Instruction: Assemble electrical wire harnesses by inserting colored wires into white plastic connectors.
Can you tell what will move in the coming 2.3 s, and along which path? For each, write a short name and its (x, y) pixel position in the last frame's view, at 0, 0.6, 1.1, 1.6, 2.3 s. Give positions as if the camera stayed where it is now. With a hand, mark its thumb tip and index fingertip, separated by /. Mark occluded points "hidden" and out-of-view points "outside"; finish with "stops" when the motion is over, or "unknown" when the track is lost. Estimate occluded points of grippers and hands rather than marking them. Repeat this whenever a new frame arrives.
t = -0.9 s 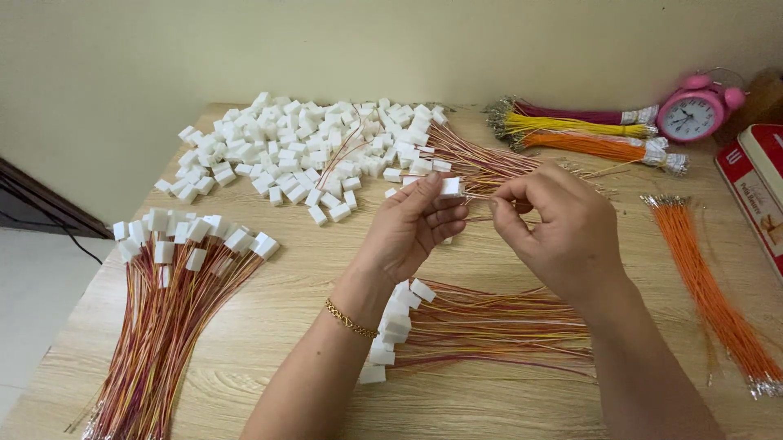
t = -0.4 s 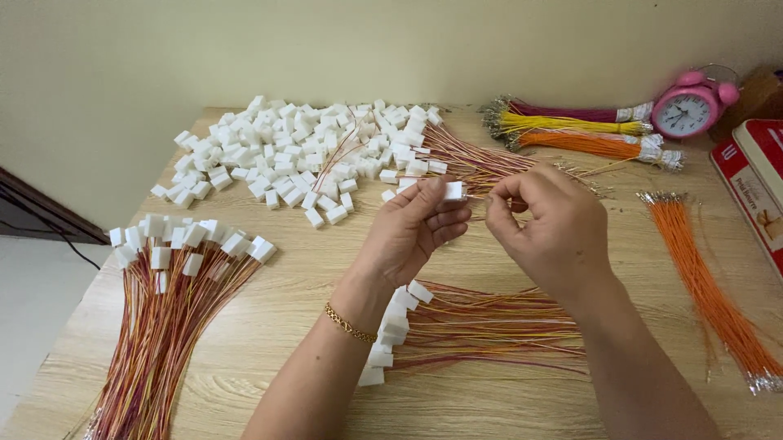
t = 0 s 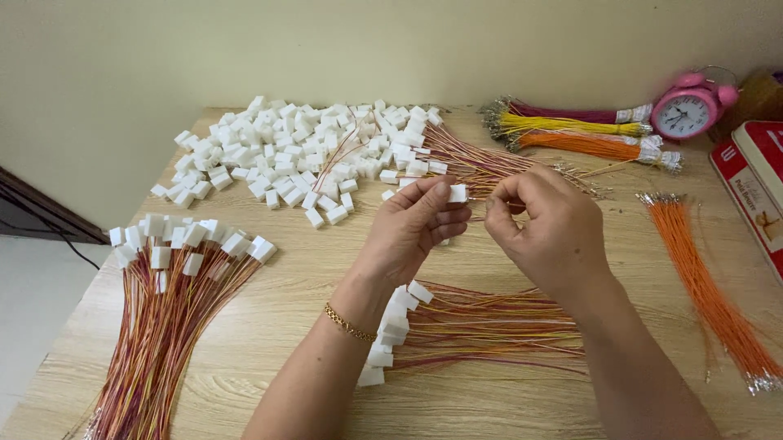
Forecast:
white plastic connector with wires: (458, 193) (458, 198) (464, 200) (460, 117) (451, 173)
thin orange wire: (481, 200) (479, 205) (477, 208) (521, 146) (522, 191)
left hand: (440, 185)/(450, 180) (444, 187)/(452, 183) (450, 193)/(457, 185) (446, 112)/(452, 101) (450, 166)/(441, 157)
right hand: (499, 198)/(498, 204) (489, 205)/(494, 213) (478, 211)/(483, 217) (560, 182)/(551, 178) (559, 211)/(558, 204)

